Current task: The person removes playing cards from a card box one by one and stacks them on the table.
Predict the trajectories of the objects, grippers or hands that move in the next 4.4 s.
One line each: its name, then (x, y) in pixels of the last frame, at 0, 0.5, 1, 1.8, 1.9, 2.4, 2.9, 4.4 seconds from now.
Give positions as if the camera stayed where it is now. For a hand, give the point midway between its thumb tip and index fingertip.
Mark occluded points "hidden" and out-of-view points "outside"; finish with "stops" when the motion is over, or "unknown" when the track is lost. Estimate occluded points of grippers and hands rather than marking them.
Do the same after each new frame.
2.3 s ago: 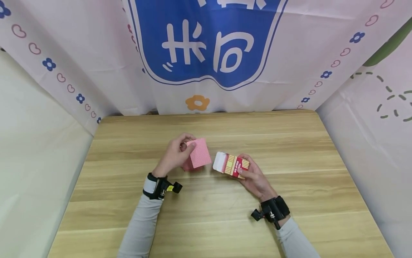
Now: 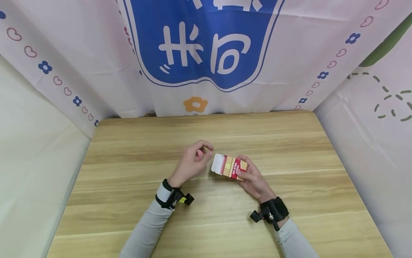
pink playing card: hidden hidden (223, 163) (204, 158) (199, 157) (193, 158) (193, 159) (190, 154)
left hand: (207, 152) (217, 166) (216, 164) (193, 146) (192, 145) (187, 146) (189, 147) (216, 161)

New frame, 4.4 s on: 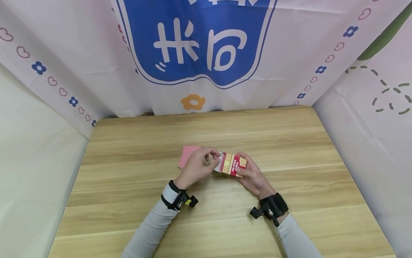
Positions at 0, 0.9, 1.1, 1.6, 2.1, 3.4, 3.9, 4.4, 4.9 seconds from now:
pink playing card: hidden (217, 160) (214, 158) (197, 150) (190, 155) (189, 157) (189, 157) (189, 157) hidden
left hand: (214, 159) (208, 160) (202, 156) (186, 142) (185, 144) (188, 143) (214, 158) (215, 164) (202, 157)

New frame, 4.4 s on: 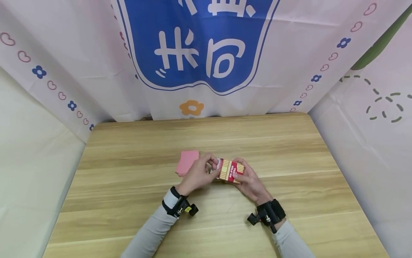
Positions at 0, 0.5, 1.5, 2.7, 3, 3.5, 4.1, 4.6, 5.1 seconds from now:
pink playing card: (220, 166) (213, 166) (188, 158) (189, 162) (189, 162) (189, 162) (189, 162) hidden hidden
pink playing card: hidden hidden hidden hidden hidden hidden (219, 166) (212, 164) (191, 158)
left hand: (213, 169) (201, 161) (182, 147) (184, 149) (191, 146) (212, 166) (213, 168) (201, 159) (184, 147)

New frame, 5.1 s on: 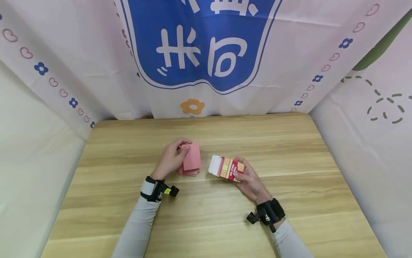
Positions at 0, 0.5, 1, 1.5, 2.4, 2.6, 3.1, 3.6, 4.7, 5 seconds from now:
pink playing card: hidden hidden hidden hidden (220, 165) (218, 165) (212, 161) (189, 157) (191, 162) (191, 161)
left hand: (185, 145) (184, 148) (184, 149) (205, 155) (211, 165) (208, 162) (197, 153) (185, 144) (185, 149) (190, 145)

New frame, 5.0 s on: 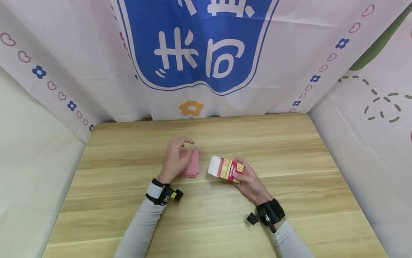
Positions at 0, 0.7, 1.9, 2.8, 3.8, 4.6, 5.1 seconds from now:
pink playing card: hidden hidden (200, 158) (188, 160) (188, 162) (188, 162) hidden
left hand: (189, 146) (212, 167) (185, 151) (180, 149) (187, 148) (211, 168) (197, 159)

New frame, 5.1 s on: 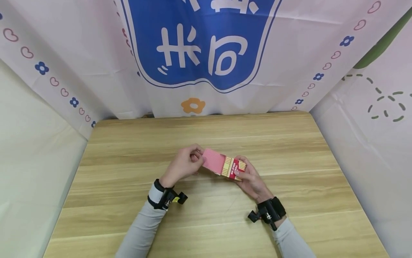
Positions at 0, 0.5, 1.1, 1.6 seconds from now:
pink playing card: (214, 161) (192, 155) (192, 159) (191, 159)
left hand: (198, 157) (185, 144) (184, 147) (182, 146)

